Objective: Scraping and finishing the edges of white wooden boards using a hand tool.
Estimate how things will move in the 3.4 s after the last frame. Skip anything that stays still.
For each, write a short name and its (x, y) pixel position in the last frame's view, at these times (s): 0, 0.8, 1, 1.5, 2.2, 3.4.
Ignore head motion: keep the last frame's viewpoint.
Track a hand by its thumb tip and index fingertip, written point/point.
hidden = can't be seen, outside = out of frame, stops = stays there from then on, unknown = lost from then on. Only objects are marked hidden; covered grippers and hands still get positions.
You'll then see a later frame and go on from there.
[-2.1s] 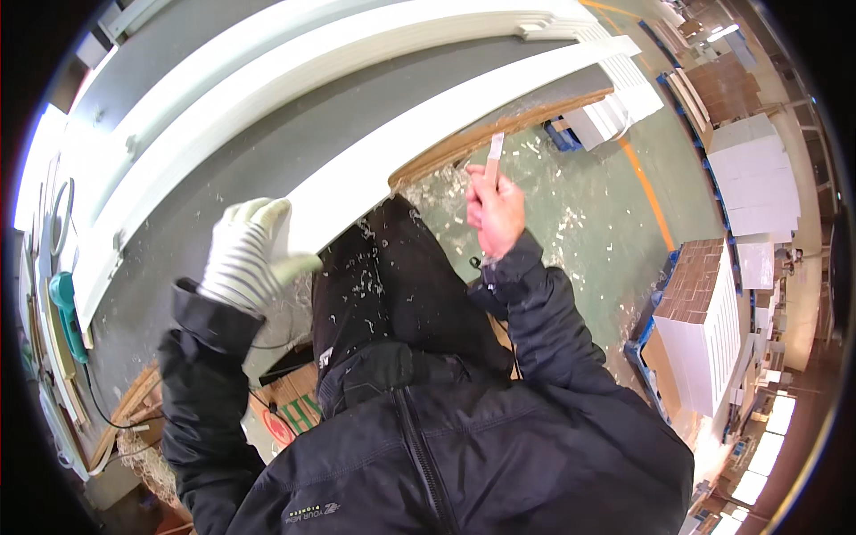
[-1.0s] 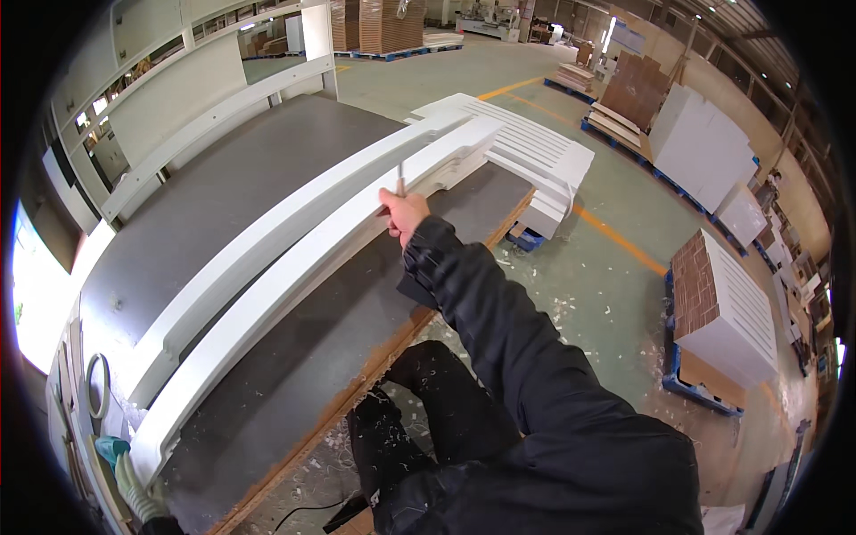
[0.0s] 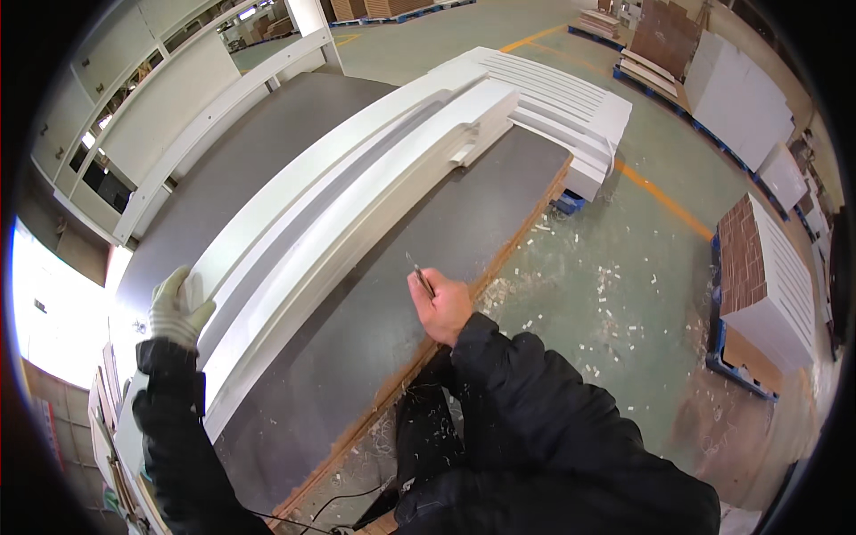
long white notched board: (269, 205) (391, 311) (403, 319) (412, 311) (417, 308) (411, 317)
flat metal scraper blade: (421, 278) (521, 263) (545, 230) (540, 192) (553, 179) (566, 168)
left hand: (209, 309)/(186, 272) (326, 431)/(308, 405) (334, 458)/(307, 429) (330, 459)/(307, 431) (335, 458)/(312, 429) (340, 455)/(316, 425)
right hand: (412, 283)/(416, 281) (523, 274)/(517, 275) (548, 241)/(549, 251) (546, 198)/(550, 216) (557, 180)/(553, 203) (567, 177)/(566, 173)

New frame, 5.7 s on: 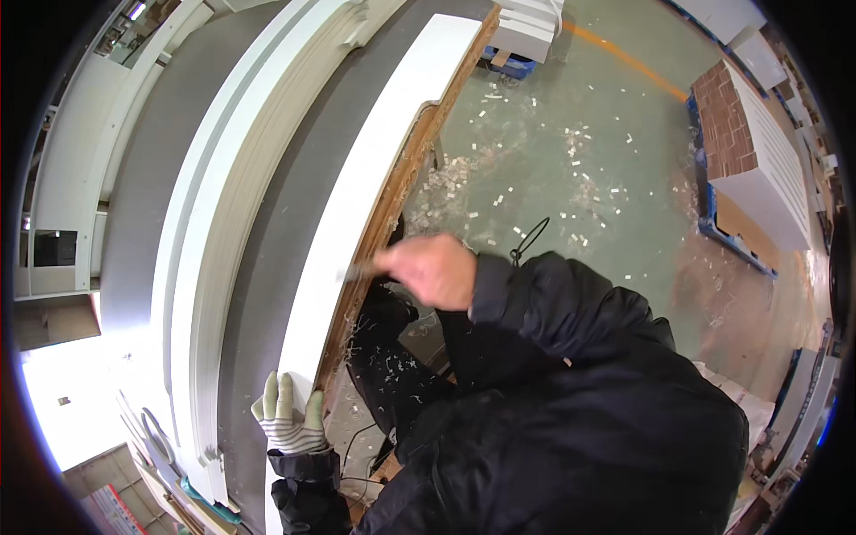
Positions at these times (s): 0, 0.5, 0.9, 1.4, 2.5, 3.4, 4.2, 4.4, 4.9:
long white notched board: (330, 247) (340, 241) (344, 235) (346, 230) (340, 223) (331, 257) (355, 160) (365, 145) (362, 162)
flat metal scraper blade: (366, 269) (401, 205) (364, 285) (365, 288) (344, 311) (334, 362) (351, 337) (353, 330) (333, 402)
left hand: (316, 396)/(285, 374) (328, 382)/(292, 359) (344, 353)/(295, 320) (351, 362)/(299, 323) (330, 395)/(293, 367) (337, 415)/(294, 387) (334, 390)/(301, 356) (310, 398)/(288, 367) (295, 387)/(289, 362)
right hand: (393, 270)/(379, 263) (418, 212)/(407, 207) (387, 286)/(375, 275) (385, 292)/(370, 283) (376, 316)/(366, 310) (362, 352)/(342, 350) (386, 347)/(351, 338) (387, 341)/(355, 330) (375, 404)/(333, 403)

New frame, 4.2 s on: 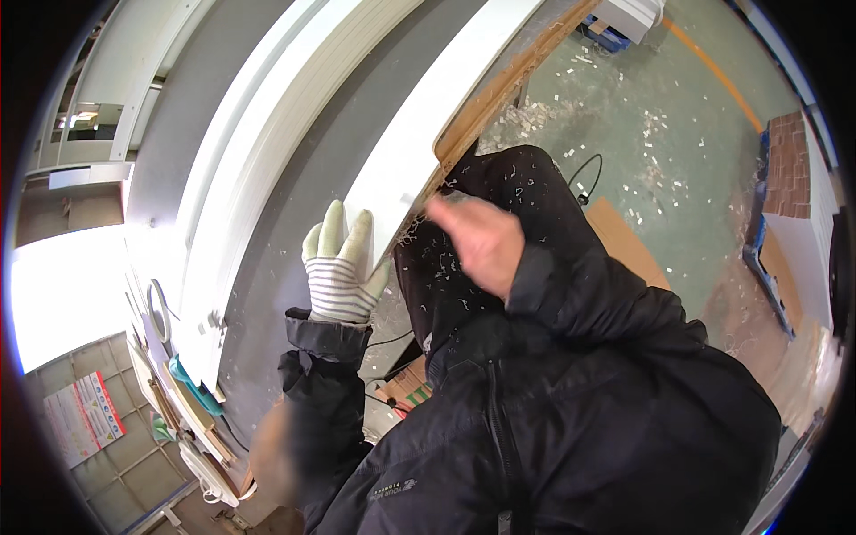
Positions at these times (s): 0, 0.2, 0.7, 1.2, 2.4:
long white notched board: (479, 40) (496, 27) (493, 37) (501, 27) (307, 258)
flat metal scraper blade: (427, 205) (434, 195) (382, 275) (450, 174) (529, 189)
left hand: (384, 266)/(364, 215) (357, 268)/(343, 226) (342, 253)/(345, 224) (344, 259)/(345, 234) (212, 371)/(211, 320)
right hand: (459, 227)/(429, 203) (464, 217)/(438, 193) (427, 289)/(385, 274) (465, 195)/(457, 173) (511, 146)/(458, 120)

